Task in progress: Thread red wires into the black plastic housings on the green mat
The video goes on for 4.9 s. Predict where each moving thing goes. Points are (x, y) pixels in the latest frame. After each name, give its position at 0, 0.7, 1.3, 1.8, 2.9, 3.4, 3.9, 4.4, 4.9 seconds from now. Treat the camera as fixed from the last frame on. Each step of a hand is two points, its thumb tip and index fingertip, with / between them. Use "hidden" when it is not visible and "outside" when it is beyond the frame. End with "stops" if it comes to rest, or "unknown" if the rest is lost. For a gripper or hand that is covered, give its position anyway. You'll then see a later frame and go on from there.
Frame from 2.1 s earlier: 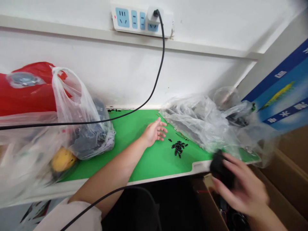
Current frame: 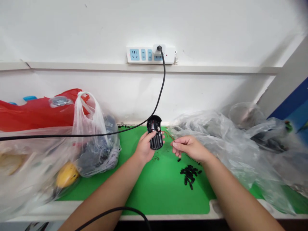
black plastic housing with red wire: (155, 132) (157, 141) (157, 144) (158, 146) (160, 148) stops
left hand: (157, 132)/(159, 130) (162, 135)/(161, 135) (162, 139)/(163, 136) (163, 142)/(163, 134) (165, 143)/(161, 135) (166, 142)/(161, 135) (169, 143)/(163, 138) (171, 145)/(165, 135) (169, 145)/(164, 134)

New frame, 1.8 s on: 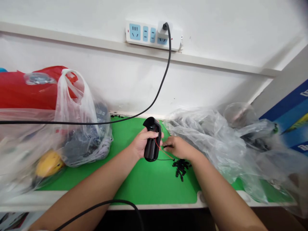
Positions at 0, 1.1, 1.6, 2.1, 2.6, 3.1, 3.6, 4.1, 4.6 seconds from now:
black plastic housing with red wire: (152, 139) (154, 141) (155, 140) (156, 141) (157, 142) (156, 142) (155, 141) (154, 139) (162, 148)
left hand: (158, 135)/(158, 127) (161, 137)/(157, 128) (162, 135)/(156, 128) (164, 137)/(158, 131) (166, 138)/(160, 128) (164, 138)/(160, 128) (162, 138)/(160, 128) (162, 137)/(158, 130) (169, 147)/(169, 139)

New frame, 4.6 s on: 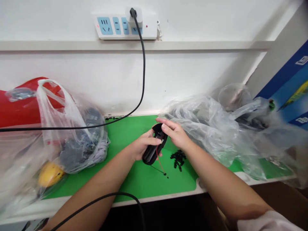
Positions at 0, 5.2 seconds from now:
right hand: (161, 127)/(155, 120) outside/(244, 212)

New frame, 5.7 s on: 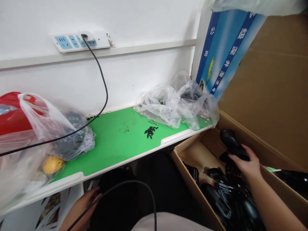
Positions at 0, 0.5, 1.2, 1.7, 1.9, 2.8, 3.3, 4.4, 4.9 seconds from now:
black plastic housing with red wire: hidden hidden (116, 145) (116, 145) (116, 145) (108, 142) (112, 150) (108, 163) (110, 158)
bunch of black plastic housings: (234, 145) (247, 137) (122, 98) (126, 112) (126, 115) (119, 120) stops
black plastic housing with red wire: hidden hidden hidden hidden hidden (128, 130) (126, 132) (125, 135) (125, 135)
left hand: (99, 197)/(102, 191) (128, 143)/(128, 142) (99, 131)/(109, 131) (102, 131)/(105, 127) (112, 136)/(108, 127) (105, 139)/(102, 130) (110, 143)/(109, 131) (110, 148)/(113, 135) (110, 146)/(112, 134)
right hand: (230, 153)/(239, 146) (241, 144)/(250, 130) (120, 99)/(122, 95) unknown

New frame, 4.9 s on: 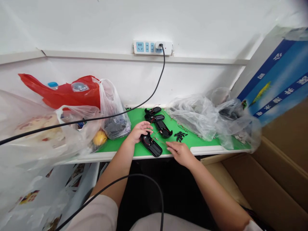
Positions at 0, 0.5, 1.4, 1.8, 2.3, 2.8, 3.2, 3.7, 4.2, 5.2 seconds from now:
black plastic housing with red wire: (151, 145) (153, 144) (151, 140) (151, 138) (153, 138) (152, 138) (156, 139) (155, 141) (154, 139) (152, 102)
black plastic housing with red wire: (164, 129) (164, 129) (164, 129) (164, 119) (164, 120) (165, 121) (165, 128) (166, 119) (167, 111) (167, 111)
left hand: (147, 135)/(150, 125) (147, 134)/(150, 126) (148, 131)/(149, 124) (149, 134)/(150, 126) (152, 133)/(153, 131) (152, 131)/(153, 131) (153, 132)/(152, 131) (152, 133)/(151, 129) (150, 131)/(149, 126) (155, 104)/(155, 101)
right hand: (169, 150)/(164, 145) (158, 136)/(154, 138) (153, 134)/(152, 134) (156, 131)/(155, 131) (156, 132)/(155, 131) (153, 132)/(152, 131) (161, 119)/(161, 121) (161, 112)/(160, 113) (158, 140)/(157, 131) (167, 106)/(169, 103)

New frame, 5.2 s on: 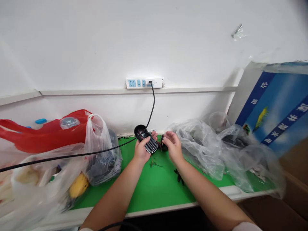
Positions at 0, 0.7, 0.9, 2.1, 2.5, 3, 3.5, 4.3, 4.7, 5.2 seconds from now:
black plastic housing with red wire: (146, 139) (148, 144) (150, 144) (156, 148) (157, 148) stops
left hand: (151, 137)/(151, 133) (153, 143)/(152, 136) (156, 144)/(153, 139) (158, 153)/(157, 140) (160, 152)/(160, 142) (160, 152)/(160, 142) (161, 153)/(161, 141) (162, 154)/(162, 140) (161, 152)/(162, 141) (161, 152)/(162, 141)
right hand: (164, 138)/(167, 134) (160, 150)/(158, 144) (160, 147)/(159, 144) (162, 148)/(161, 150) (163, 146)/(162, 149) (163, 146)/(162, 150) (164, 147)/(163, 150) stops

